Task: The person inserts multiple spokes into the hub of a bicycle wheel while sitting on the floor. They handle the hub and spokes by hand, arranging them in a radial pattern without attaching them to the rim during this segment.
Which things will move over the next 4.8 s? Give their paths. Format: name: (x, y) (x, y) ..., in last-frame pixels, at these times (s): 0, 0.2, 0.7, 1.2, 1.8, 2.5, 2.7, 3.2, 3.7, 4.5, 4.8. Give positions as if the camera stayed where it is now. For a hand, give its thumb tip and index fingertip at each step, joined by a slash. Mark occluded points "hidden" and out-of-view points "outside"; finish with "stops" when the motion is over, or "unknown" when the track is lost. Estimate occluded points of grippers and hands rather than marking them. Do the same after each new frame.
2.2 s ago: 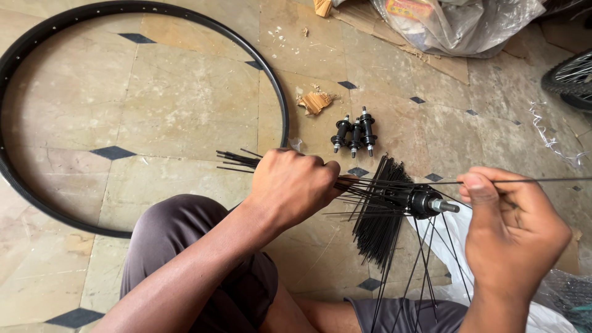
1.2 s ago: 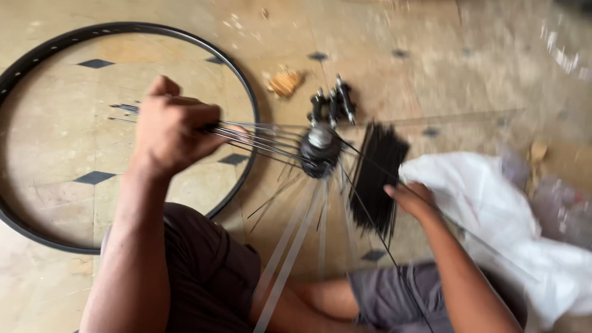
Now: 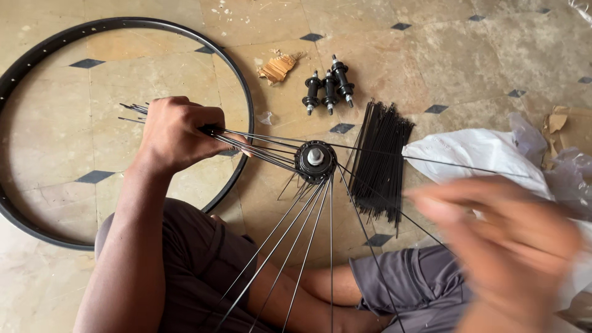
black wheel hub with spokes: (315, 161) (317, 171) (326, 173) (336, 176) (340, 179) (335, 171) (330, 174) (328, 175) (329, 176) (334, 172) (346, 186)
small bunch of black spokes: (435, 196) (451, 172) (442, 186) (448, 182) (453, 178) (459, 175) (468, 171) (441, 184) (472, 149) (413, 168) hidden
left hand: (247, 143)/(213, 134) (248, 152)/(214, 140) (258, 153)/(220, 142) (266, 155)/(230, 143) (270, 156)/(235, 144) (266, 154)/(231, 142) (262, 156)/(227, 142) (258, 155)/(221, 144) (259, 157)/(225, 145) (264, 155)/(226, 145) (278, 160)/(245, 143)
right hand: (441, 203)/(444, 192) (385, 191)/(387, 184) (394, 185)/(398, 179) (386, 192)/(391, 187) (401, 185)/(408, 182) (392, 181)/(396, 167) (384, 175)/(388, 166) (374, 180)/(376, 171) (392, 167)/(392, 160) (371, 175)/(366, 155) (381, 184)/(404, 122)

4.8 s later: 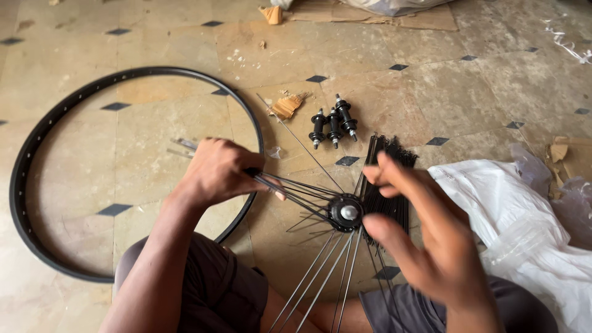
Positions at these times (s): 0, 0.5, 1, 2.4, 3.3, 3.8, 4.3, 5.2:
black wheel hub with spokes: (345, 213) (378, 181) (387, 194) (280, 149) (315, 163) (315, 163) (320, 166) (318, 168)
small bunch of black spokes: hidden hidden hidden hidden (478, 175) (414, 183) (415, 187) (410, 169)
left hand: (279, 191)/(247, 176) (313, 135)/(281, 114) (336, 131)/(363, 91) (285, 157)/(294, 126) (327, 179)/(337, 144) (331, 179)/(337, 141) (334, 183)/(342, 147) (332, 184)/(341, 149)
right hand: (371, 212)/(387, 154) (508, 189)/(503, 160) (397, 174)/(407, 158) (400, 198)/(412, 198) (485, 169)/(493, 168) (436, 177)/(440, 175) (397, 183)/(404, 183) (398, 167)/(415, 163)

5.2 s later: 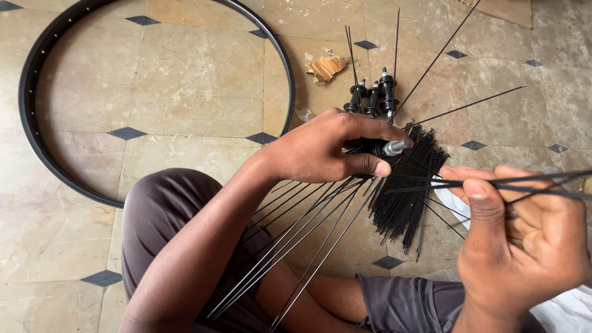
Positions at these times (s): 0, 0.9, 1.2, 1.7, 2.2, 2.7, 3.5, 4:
black wheel hub with spokes: (375, 153) (374, 151) (375, 150) (359, 129) (358, 128) (359, 134) (343, 117) (325, 104)
small bunch of black spokes: (495, 183) (525, 175) (478, 192) (407, 195) (403, 202) (415, 184) (520, 176) (440, 190)
left hand: (389, 175)/(405, 137) (383, 171)/(399, 136) (384, 169)/(401, 134) (370, 142)/(384, 109) (369, 143)/(380, 106) (370, 148)/(381, 108) (356, 129)/(370, 92) (334, 107)/(347, 70)
right hand: (481, 177)/(503, 178) (501, 173)/(506, 168) (459, 177)/(459, 174) (387, 226)/(388, 221) (390, 211)/(397, 219) (401, 190)/(410, 199) (493, 185)/(498, 174) (427, 207)/(404, 193)

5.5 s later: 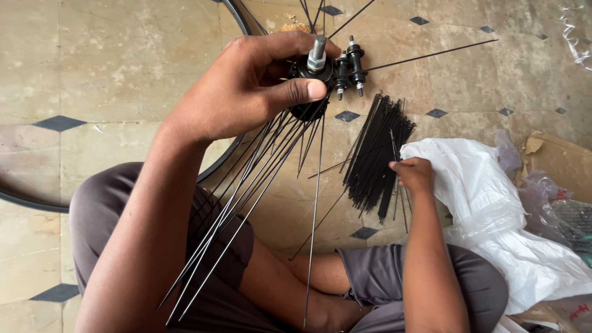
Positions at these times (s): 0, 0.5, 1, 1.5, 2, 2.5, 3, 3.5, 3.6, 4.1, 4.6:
black wheel hub with spokes: (312, 85) (319, 93) (309, 84) (305, 82) (310, 86) (325, 67) (549, 36) outside outside (470, 8) (453, 100)
left hand: (324, 92)/(335, 53) (330, 100)/(341, 60) (317, 93)/(328, 51) (314, 88)/(326, 48) (317, 91)/(328, 52) (336, 87)/(342, 30) (517, 107)/outside outside outside (560, 83)/outside (356, 98)/(335, 66)
right hand: (389, 162)/(397, 164) (386, 155)/(392, 166) (421, 154)/(415, 147) (398, 148)/(385, 146) (343, 200)/(327, 195) (378, 160)/(381, 159) (446, 183)/(400, 88) (398, 216)/(357, 147) (406, 218)/(361, 160) (396, 170)/(393, 156) (565, 131)/(572, 72)

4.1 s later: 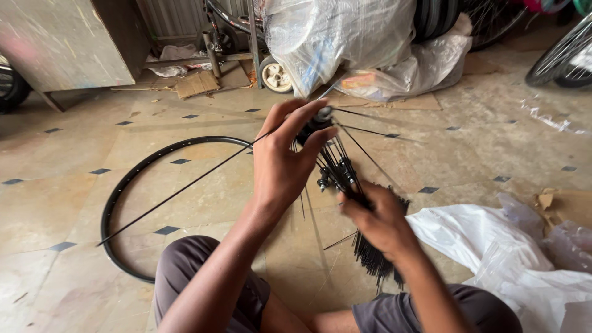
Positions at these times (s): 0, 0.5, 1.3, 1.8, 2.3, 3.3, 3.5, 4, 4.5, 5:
black wheel hub with spokes: (314, 125) (373, 166) (366, 173) (377, 184) (384, 173) (387, 186) (369, 190) (392, 170) (386, 180) (386, 173)
left hand: (335, 136)/(324, 103) (320, 178)/(312, 167) (369, 208)/(340, 159) (334, 191)/(344, 175) (356, 199)/(347, 158) (357, 235)/(382, 205) (350, 244)/(380, 219) (368, 196)/(364, 186) (373, 205)/(364, 209) (358, 201)/(358, 199)
right hand: (343, 206)/(343, 201) (428, 162)/(426, 136) (426, 142)/(423, 127) (454, 157)/(431, 143) (470, 139)/(446, 123) (463, 149)/(433, 136) (449, 150)/(421, 147) (486, 139)/(448, 131) (488, 146)/(445, 139) (482, 148)/(441, 135)

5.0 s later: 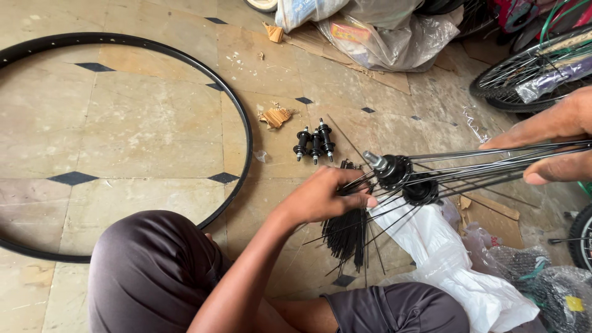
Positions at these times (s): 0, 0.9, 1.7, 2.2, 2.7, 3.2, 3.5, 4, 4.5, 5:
black wheel hub with spokes: (407, 180) hidden (416, 170) (411, 192) (427, 152) (422, 149) (404, 136) (437, 205) (416, 208) (422, 179)
left hand: (373, 206)/(364, 198) (355, 164)/(365, 140) (390, 221)/(379, 149) (379, 249)/(395, 205) (347, 168)/(325, 143) (398, 63)/(425, 36) (404, 55)/(431, 39) (448, 90)/(489, 79) (478, 112)/(521, 84) (478, 80)/(498, 43)

